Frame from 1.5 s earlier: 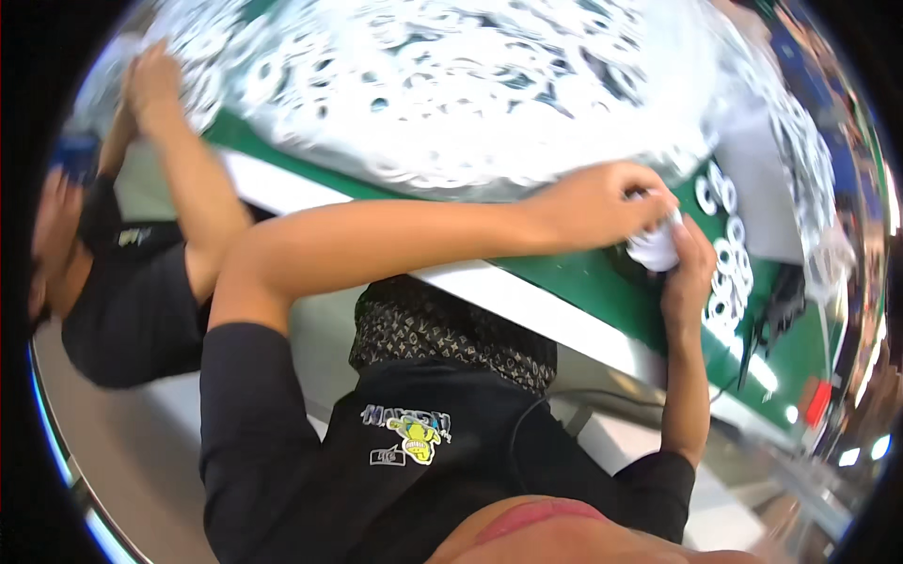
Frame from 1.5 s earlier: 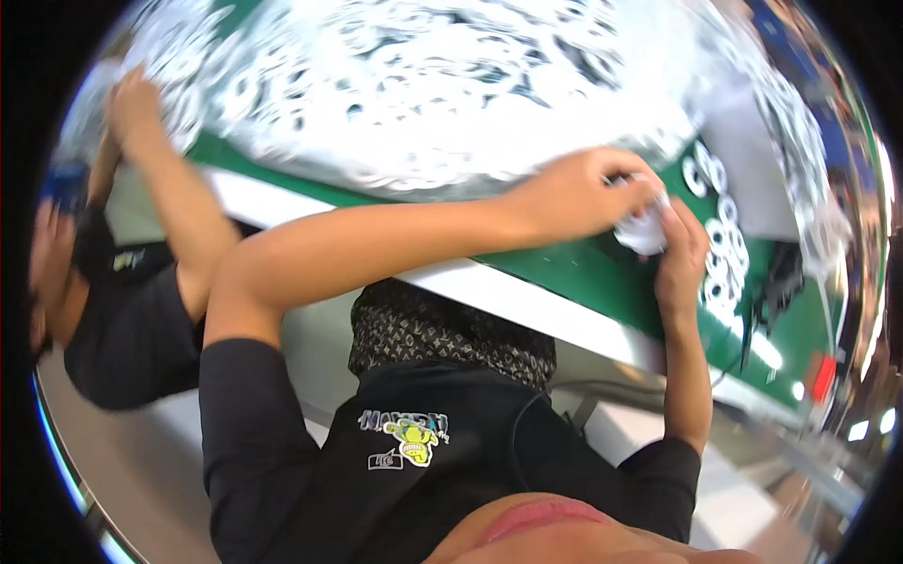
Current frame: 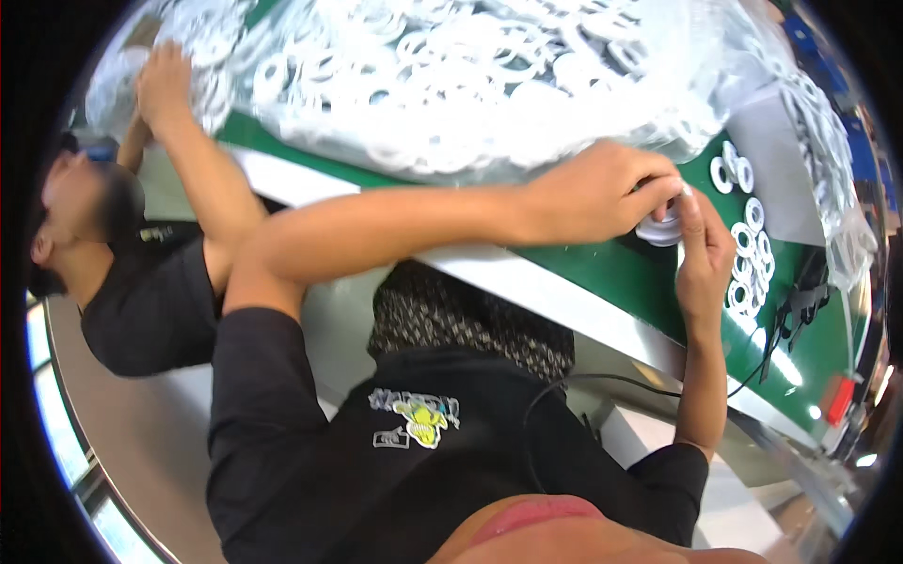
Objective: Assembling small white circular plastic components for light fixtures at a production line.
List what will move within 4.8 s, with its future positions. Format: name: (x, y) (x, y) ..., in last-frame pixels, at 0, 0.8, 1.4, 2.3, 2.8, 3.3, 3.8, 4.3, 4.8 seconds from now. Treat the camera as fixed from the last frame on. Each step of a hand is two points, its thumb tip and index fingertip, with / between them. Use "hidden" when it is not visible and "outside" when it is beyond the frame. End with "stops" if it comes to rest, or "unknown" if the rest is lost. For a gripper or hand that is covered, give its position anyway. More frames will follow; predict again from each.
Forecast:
white round plastic assembly: (660, 223) (660, 233) (658, 215) (653, 218) (656, 234) (651, 231) (664, 229) (674, 234) (688, 210)
left hand: (677, 192)/(668, 200) (682, 200)/(666, 209) (677, 202)/(669, 199) (660, 202)/(651, 210) (667, 203)/(660, 214) (666, 188)/(651, 212) (682, 202)/(665, 217) (676, 209)/(657, 213) (685, 184)/(673, 188)
right hand: (692, 205)/(672, 192) (691, 212)/(671, 224) (685, 209)/(688, 192) (675, 206)/(685, 197) (679, 214)/(685, 204) (674, 214)/(684, 200) (691, 205)/(680, 229) (698, 204)/(679, 225) (715, 198)/(691, 203)

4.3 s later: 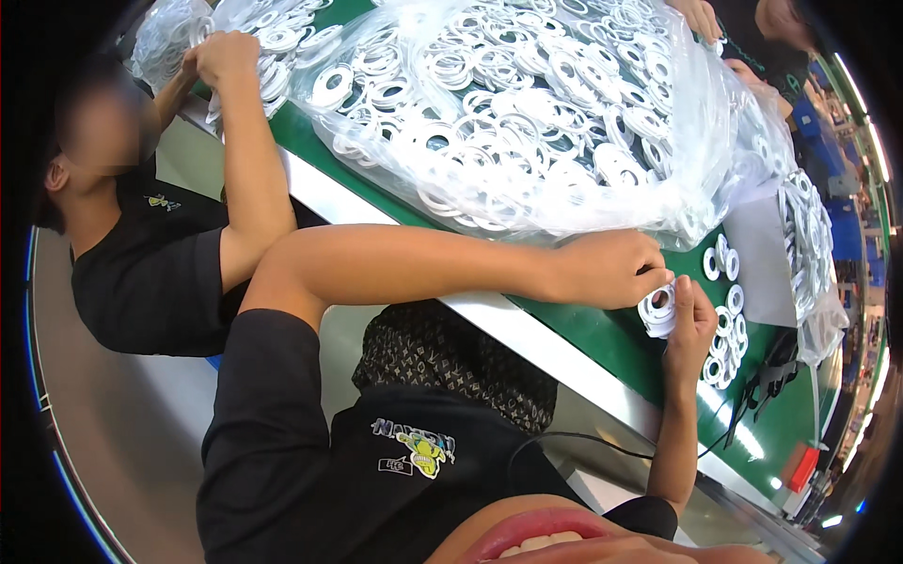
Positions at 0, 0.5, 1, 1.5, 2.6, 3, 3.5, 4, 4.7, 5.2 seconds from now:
white round plastic assembly: (660, 306) (676, 286) (662, 309) (680, 292) (668, 272) (656, 268) (676, 279) (674, 259) (670, 264) (681, 261)
left hand: (667, 285)/(648, 286) (678, 264)/(666, 266) (670, 292)/(654, 296) (679, 270)/(664, 289) (668, 249)/(646, 272) (657, 253)/(641, 272) (672, 303)/(658, 299) (668, 273)/(657, 268) (669, 298)/(666, 259) (675, 290)/(675, 260)
right hand: (685, 281)/(665, 299) (700, 276)/(678, 280) (680, 290)/(672, 311) (693, 294)/(676, 283) (680, 299)/(660, 309) (669, 290)/(646, 295) (685, 286)/(671, 274) (682, 286)/(671, 271) (690, 280)/(677, 271) (700, 282)/(684, 272)

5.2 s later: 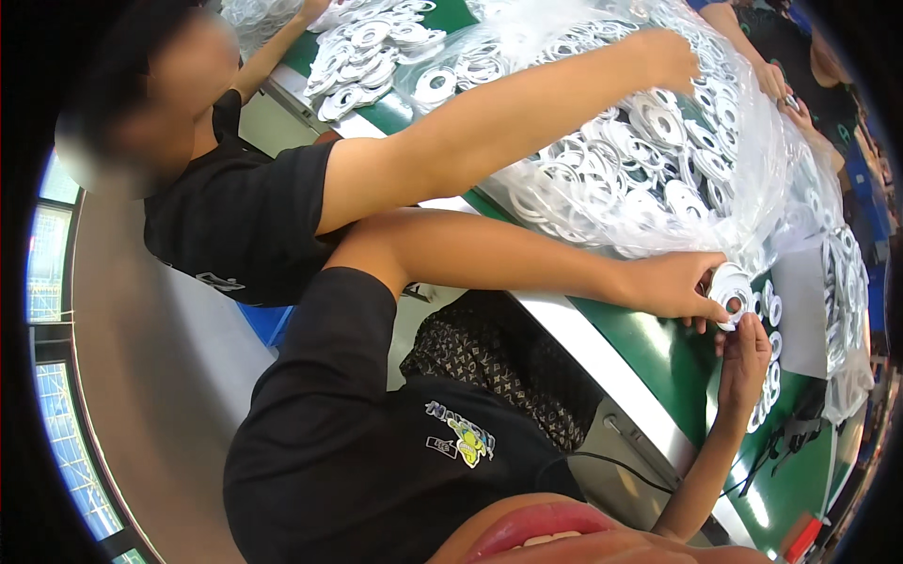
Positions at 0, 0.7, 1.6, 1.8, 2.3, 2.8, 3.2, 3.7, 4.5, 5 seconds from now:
white oval plastic housing: hidden hidden hidden hidden hidden hidden hidden hidden (671, 169) (676, 348)
white plastic disc with hole: hidden hidden hidden hidden hidden hidden hidden (768, 335) (775, 340) (726, 335)
left hand: (723, 319)/(726, 292) (707, 308)/(714, 292) unknown
right hand: (746, 318)/(732, 307) (880, 317)/(886, 309) (799, 354)/(799, 334) (777, 337)/(773, 318) (776, 350)/(773, 334) (759, 329)/(753, 316) (762, 324)/(775, 312) (756, 340)/(769, 327) (768, 340)/(778, 327) (737, 346)/(732, 330)

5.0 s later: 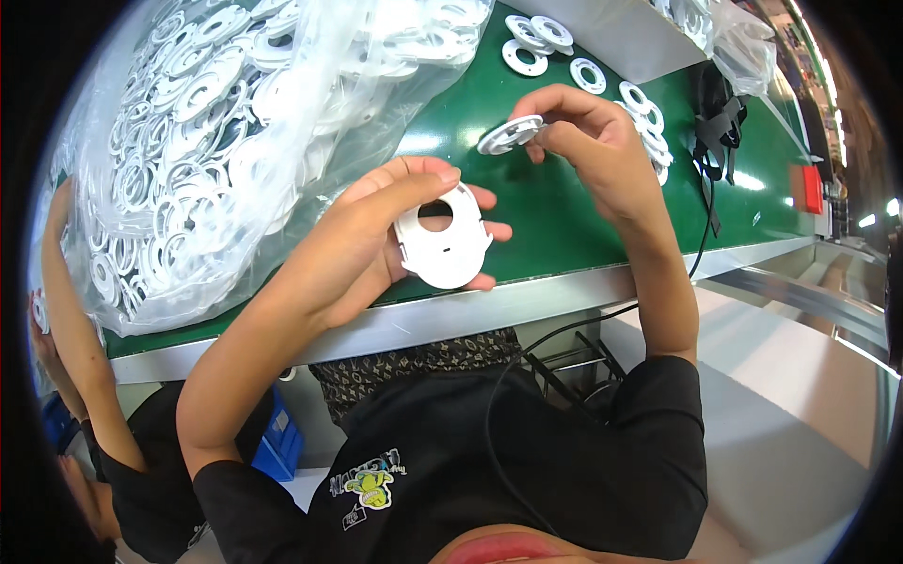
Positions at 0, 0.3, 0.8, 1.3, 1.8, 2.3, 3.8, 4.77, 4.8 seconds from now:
white oval plastic housing: (442, 235) (442, 198) (455, 214) (447, 189) (475, 183) (485, 200) (427, 168) stops
white plastic disc with hole: (511, 134) (509, 151) (456, 193) (444, 170) (476, 171) hidden (427, 145) stops
white C-shaped retaining ring: hidden hidden hidden hidden (277, 78) (357, 16) (453, 125) (435, 141) (436, 144)
left hand: (444, 165)/(469, 181) (411, 125)/(463, 140) (429, 141)/(486, 149) (430, 127)/(462, 126) (491, 138)/(492, 141) (494, 156)/(501, 145) (405, 149)/(436, 118) (404, 133)/(439, 114) (405, 133)/(440, 115)
right hand: (539, 131)/(515, 121) (517, 146)/(495, 124) (472, 177)/(450, 140) (528, 111)/(511, 98) (268, 86)/(254, 79) (358, 44)/outside (450, 173)/(457, 90) (432, 184)/(449, 109) (432, 182)/(449, 109)

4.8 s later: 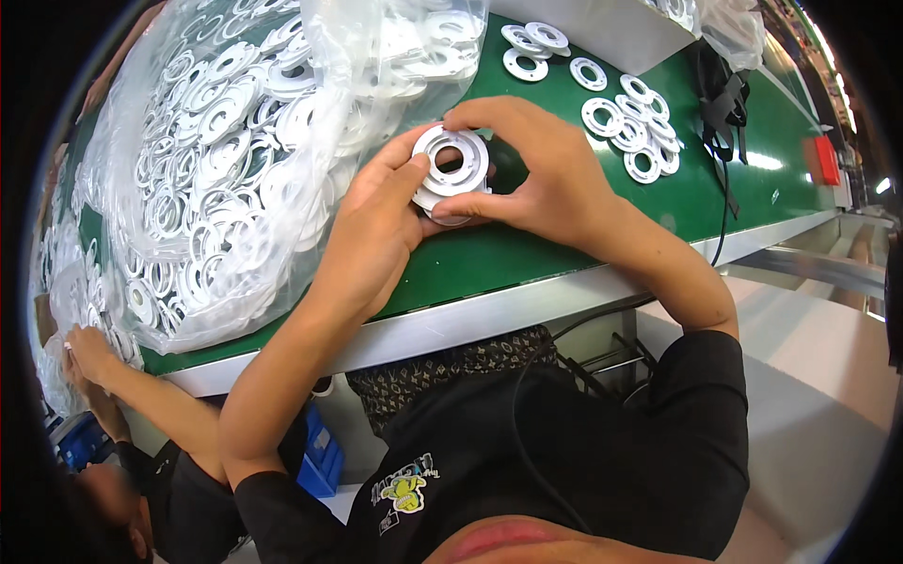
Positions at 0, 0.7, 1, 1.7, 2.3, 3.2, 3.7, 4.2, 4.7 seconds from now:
white oval plastic housing: (451, 179) (454, 211) (451, 206) (445, 171) (449, 184) (476, 192) (482, 201) (469, 205) (467, 172)
white plastic disc with hole: (449, 159) (458, 199) (451, 196) (447, 192) (447, 206) (457, 187) (467, 197) (452, 201) (450, 171)
white C-shaped retaining ring: (451, 158) (460, 202) (455, 199) (450, 194) (450, 207) (458, 189) (468, 197) (453, 201) (452, 171)
left hand: (421, 150)/(452, 130) (441, 167)/(465, 181) (435, 165)/(445, 179) (434, 146)/(443, 128) (443, 161)/(455, 152) (444, 153)/(469, 148) (447, 162)/(472, 160) (439, 160)/(452, 168) (420, 146)/(445, 142)
right hand: (452, 194)/(459, 124) (471, 181)/(480, 173) (470, 175)/(471, 171) (469, 175)/(480, 175) (463, 190)/(471, 199) (479, 156)/(482, 159) (468, 183)/(486, 178) (462, 180)/(486, 177) (476, 155)/(486, 168)

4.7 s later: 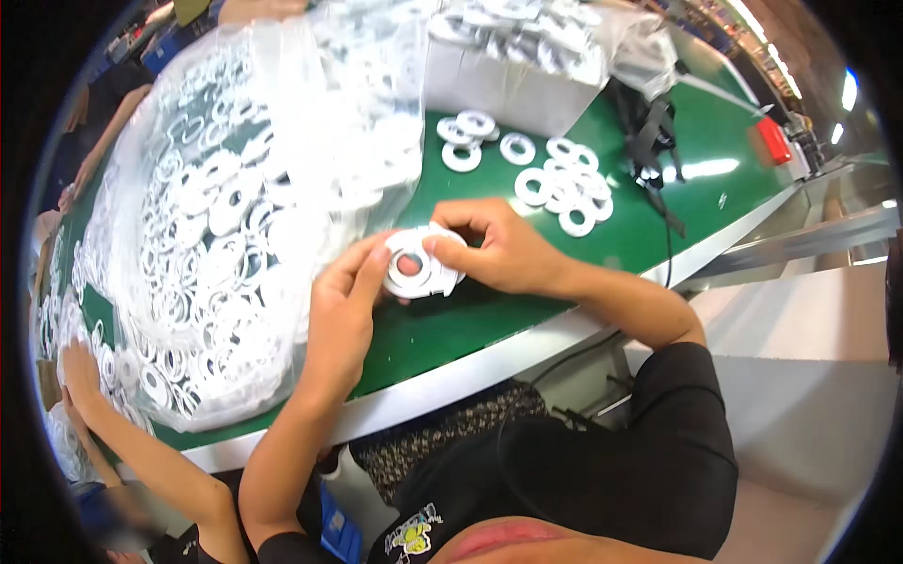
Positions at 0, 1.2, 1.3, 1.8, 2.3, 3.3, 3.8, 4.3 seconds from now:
white oval plastic housing: hidden hidden hidden (203, 192) (222, 206) (390, 275) (400, 263) (424, 258)
white plastic disc with hole: hidden hidden hidden (473, 161) (483, 143) (387, 259) (401, 247) (426, 243)
left hand: (382, 247)/(403, 239) (425, 259)/(435, 258) (445, 276)/(446, 292) (211, 189)/(206, 166) (241, 221)/(206, 168) (341, 204)/(413, 212) (386, 221)/(415, 214) (419, 221)/(438, 218)
right hand: (427, 248)/(439, 256) (498, 99)/(491, 86) (452, 147)/(448, 109) (464, 169)/(447, 145) (464, 137)/(461, 127) (422, 294)/(389, 271) (477, 190)/(456, 199) (250, 227)/(241, 200)

